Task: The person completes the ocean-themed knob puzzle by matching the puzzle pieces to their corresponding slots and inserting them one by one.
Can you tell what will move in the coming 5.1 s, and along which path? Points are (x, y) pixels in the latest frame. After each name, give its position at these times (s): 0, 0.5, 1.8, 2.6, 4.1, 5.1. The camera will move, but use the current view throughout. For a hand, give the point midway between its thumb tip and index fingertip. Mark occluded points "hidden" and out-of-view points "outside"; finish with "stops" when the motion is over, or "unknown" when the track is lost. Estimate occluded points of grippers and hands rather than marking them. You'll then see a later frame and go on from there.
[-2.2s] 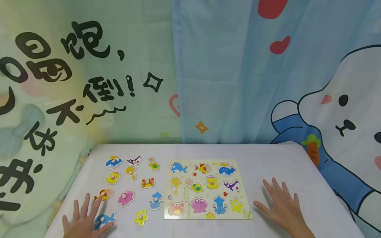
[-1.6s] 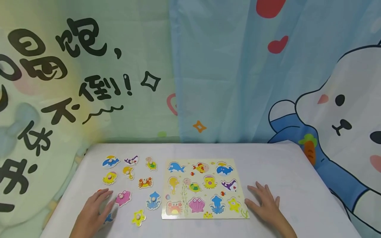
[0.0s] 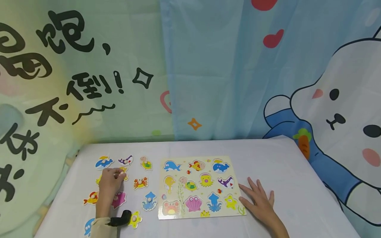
yellow seahorse puzzle piece: (123, 173) (125, 173) (147, 178) (168, 182) stops
left hand: (134, 171) (135, 170) (158, 173) (177, 180) (182, 182) (182, 182)

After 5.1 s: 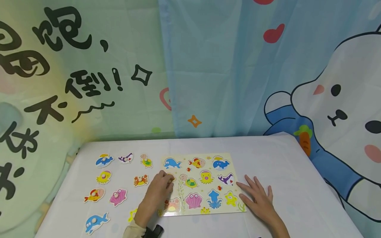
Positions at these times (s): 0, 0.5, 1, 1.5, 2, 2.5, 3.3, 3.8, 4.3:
blue squid puzzle piece: (151, 199) (151, 199) (151, 199) (151, 199) (151, 199) (151, 198) (152, 199) (158, 198) (162, 199)
left hand: (183, 179) (172, 170) (165, 169) (164, 183) (161, 196) (162, 196) (163, 196) (167, 194) (171, 196)

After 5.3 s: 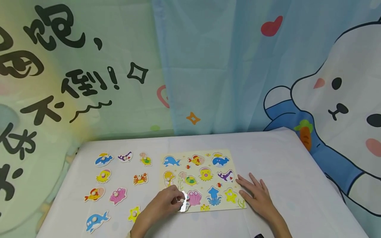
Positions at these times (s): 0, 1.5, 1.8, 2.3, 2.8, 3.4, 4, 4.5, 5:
blue squid puzzle piece: (183, 201) (216, 199) (216, 198) (215, 196) stops
left hand: (191, 198) (223, 194) (225, 195) (223, 189) (222, 190) (224, 189) (218, 184) (203, 173) (185, 164)

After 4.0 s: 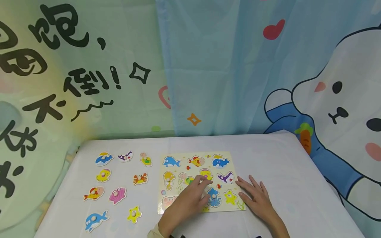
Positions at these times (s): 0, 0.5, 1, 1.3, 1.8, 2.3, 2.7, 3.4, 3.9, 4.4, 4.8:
purple shark puzzle piece: (126, 157) (126, 157) (126, 157) (126, 157) (127, 156) (127, 157) (126, 157) (147, 159) (183, 162) (220, 177) (228, 177)
left hand: (218, 185) (203, 174) (185, 164) (146, 155) (138, 158) (137, 158) (136, 159) (157, 160) (189, 162) (225, 177) (235, 178)

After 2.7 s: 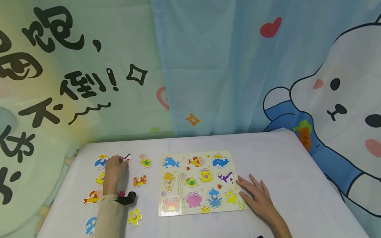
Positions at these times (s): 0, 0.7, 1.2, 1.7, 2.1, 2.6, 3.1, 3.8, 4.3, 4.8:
purple shark puzzle piece: (126, 159) (147, 161) (183, 163) (220, 177) (228, 177) (229, 176) (229, 177) (229, 177) (227, 177) (226, 177)
left hand: (136, 160) (156, 162) (189, 163) (225, 177) (235, 178) (236, 177) (235, 178) (238, 179) (244, 179) (249, 189)

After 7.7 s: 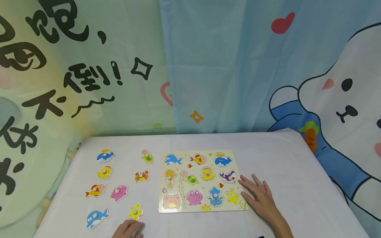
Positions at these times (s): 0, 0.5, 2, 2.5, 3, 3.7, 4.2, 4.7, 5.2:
blue dolphin puzzle piece: (96, 217) (96, 217) (98, 215) (98, 216) (113, 205) (150, 173) (172, 159) stops

